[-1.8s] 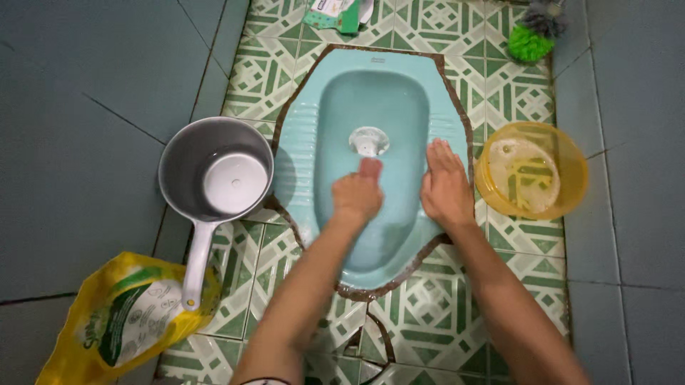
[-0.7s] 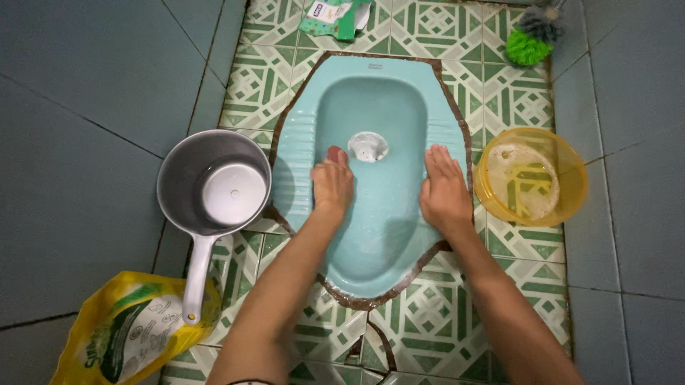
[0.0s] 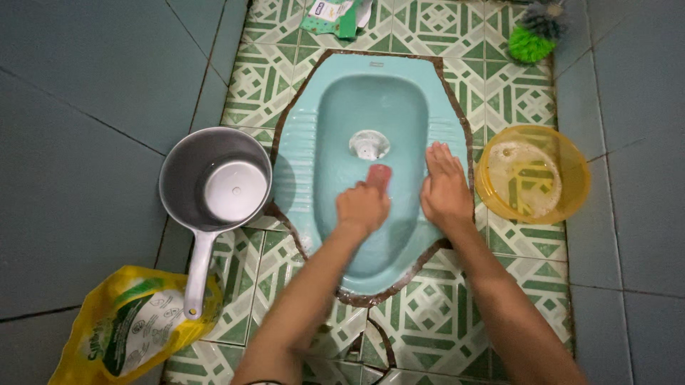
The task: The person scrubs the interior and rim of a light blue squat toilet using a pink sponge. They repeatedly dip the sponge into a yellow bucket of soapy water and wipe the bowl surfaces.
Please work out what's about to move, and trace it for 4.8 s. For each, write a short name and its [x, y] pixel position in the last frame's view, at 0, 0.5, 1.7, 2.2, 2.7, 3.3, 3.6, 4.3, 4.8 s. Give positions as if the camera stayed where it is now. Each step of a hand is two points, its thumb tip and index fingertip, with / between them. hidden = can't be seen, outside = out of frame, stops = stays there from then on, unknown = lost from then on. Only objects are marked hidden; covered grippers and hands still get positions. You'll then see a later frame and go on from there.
pink scrubbing sponge: [378, 178] [399, 180] [413, 202] [321, 188] [393, 249] [394, 291] [433, 243] [337, 274] [395, 248]
left hand: [384, 194]/[374, 186] [411, 189]/[401, 173] [415, 216]/[407, 193] [323, 206]/[323, 189] [399, 271]/[383, 231] [378, 308]/[382, 272] [423, 266]/[427, 228] [317, 225]/[316, 187] [304, 227]/[314, 206]
right hand: [431, 177]/[431, 148] [431, 178]/[432, 149] [456, 237]/[449, 211] [417, 240]/[418, 212] [417, 240]/[420, 211] [444, 238]/[441, 217] [446, 235]/[443, 214] [347, 308]/[337, 273] [396, 278]/[398, 242]

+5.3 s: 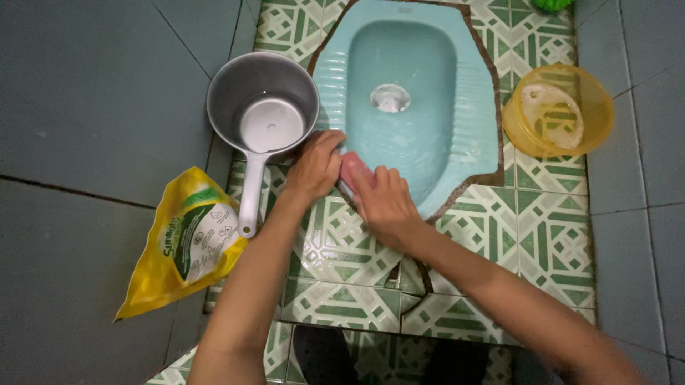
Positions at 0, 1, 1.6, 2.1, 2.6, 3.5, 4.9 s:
pink scrubbing sponge: [354, 171] [437, 172] [440, 171] [431, 169] [362, 177] [360, 204] [476, 141]
left hand: [335, 154]/[342, 137] [349, 163]/[345, 141] [352, 164]/[349, 144] [354, 159]/[352, 138] [342, 153]/[341, 129] [343, 150]/[339, 129] [399, 178]/[402, 145]
right hand: [357, 201]/[351, 162] [440, 199]/[444, 163] [443, 201]/[446, 165] [433, 198]/[436, 160] [371, 205]/[357, 167] [376, 228]/[355, 205] [469, 168]/[477, 140]

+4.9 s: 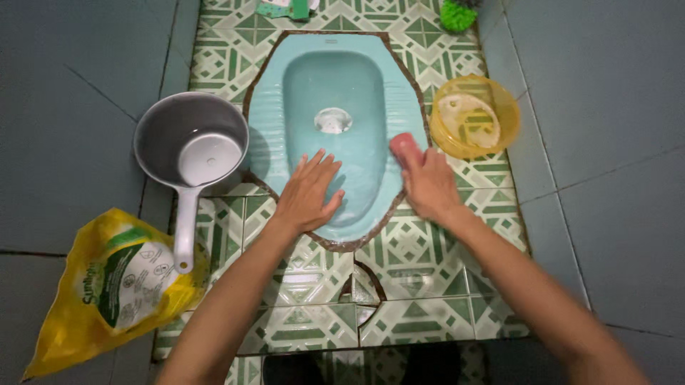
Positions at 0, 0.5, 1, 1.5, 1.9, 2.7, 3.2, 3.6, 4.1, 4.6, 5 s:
pink scrubbing sponge: [405, 150] [393, 172] [394, 170] [428, 145] [379, 172] [379, 172] [385, 168] [380, 183] [418, 158] [492, 122] [490, 136]
left hand: [341, 194]/[338, 163] [372, 204]/[371, 167] [374, 199]/[370, 164] [370, 198]/[368, 160] [368, 198]/[366, 160] [367, 197]/[364, 160] [365, 197]/[365, 162] [377, 198]/[379, 168] [406, 180]/[416, 149] [469, 142]/[486, 104] [475, 142]/[482, 132]
right hand: [404, 174]/[405, 148] [395, 202]/[390, 173] [393, 197]/[396, 175] [422, 171]/[426, 143] [376, 197]/[378, 167] [382, 200]/[373, 171] [389, 193]/[387, 171] [383, 201]/[376, 180] [444, 168]/[460, 140] [491, 174]/[485, 173] [506, 160]/[522, 126]

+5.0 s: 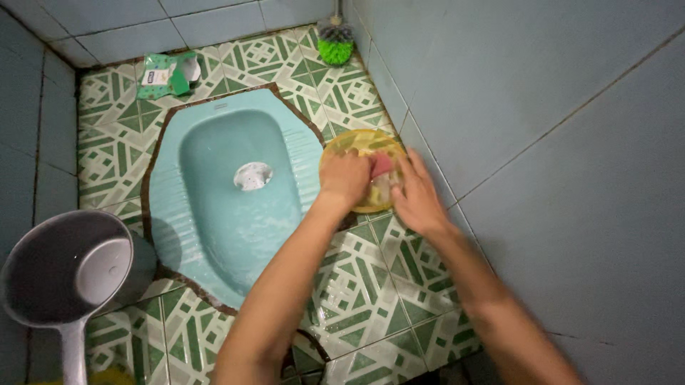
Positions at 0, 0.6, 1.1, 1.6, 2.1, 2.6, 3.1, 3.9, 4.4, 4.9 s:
pink scrubbing sponge: [379, 165] [378, 161] [379, 164] [381, 166] [384, 165] [385, 159] [337, 118] [319, 89] [316, 75] [321, 76]
left hand: [366, 174]/[372, 162] [371, 172]/[369, 170] [369, 174]/[371, 169] [370, 171]/[369, 169] [377, 173]/[375, 171] [369, 177]/[373, 156] [347, 140]/[324, 113] [311, 103]/[304, 82] [299, 99]/[297, 75] [264, 93]/[256, 67]
right hand: [397, 186]/[401, 150] [404, 182]/[402, 149] [403, 180]/[404, 147] [404, 177]/[401, 149] [404, 177]/[405, 149] [401, 170]/[399, 147] [378, 161]/[385, 142] [314, 108]/[336, 96] [303, 90]/[328, 73] [305, 88]/[328, 71]

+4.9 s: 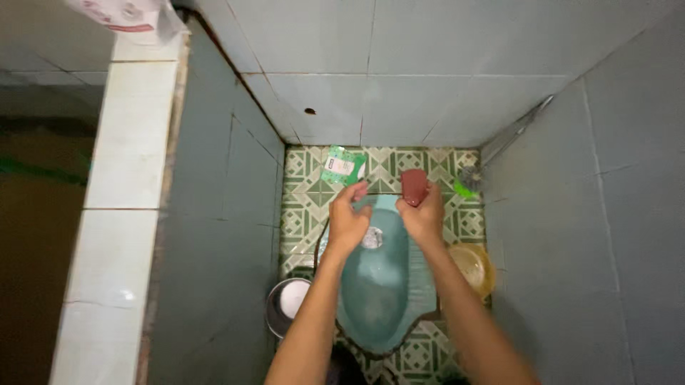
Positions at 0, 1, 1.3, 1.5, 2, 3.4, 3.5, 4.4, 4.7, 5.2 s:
pink scrubbing sponge: [414, 186] [380, 190] [384, 185] [385, 183] [385, 181] [391, 193] [390, 184] [383, 174] [393, 199] [369, 162]
left hand: [364, 202]/[361, 176] [347, 213]/[347, 190] [351, 227]/[351, 196] [343, 226]/[341, 196] [314, 218]/[306, 186] [377, 210]/[388, 193] [375, 200]/[380, 184] [377, 197]/[380, 170] [381, 220]/[389, 197] [362, 185]/[369, 160]
right hand: [399, 197]/[421, 179] [379, 207]/[388, 179] [382, 198]/[386, 174] [382, 202]/[387, 176] [380, 203]/[382, 176] [414, 213]/[399, 173] [408, 209]/[403, 167] [415, 213]/[403, 166] [414, 212]/[398, 163] [416, 204]/[391, 163]

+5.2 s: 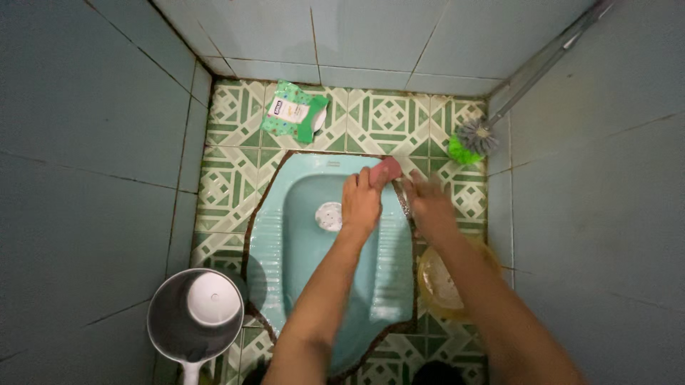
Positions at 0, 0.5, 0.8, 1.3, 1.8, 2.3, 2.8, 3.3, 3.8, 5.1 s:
pink scrubbing sponge: [383, 173] [392, 223] [383, 187] [390, 219] [392, 209] [371, 170] [393, 215] [390, 196] [383, 172] [393, 207]
left hand: [371, 195]/[384, 171] [384, 239]/[395, 223] [372, 202]/[382, 184] [375, 238]/[392, 221] [382, 221]/[385, 206] [368, 192]/[375, 164] [391, 232]/[395, 211] [396, 213]/[390, 185] [387, 191]/[389, 164] [398, 232]/[395, 207]
right hand: [421, 226]/[407, 179] [413, 221]/[399, 171] [414, 224]/[405, 167] [414, 233]/[407, 186] [427, 242]/[412, 180] [424, 240]/[410, 179] [421, 237]/[409, 174] [421, 234]/[409, 172] stops

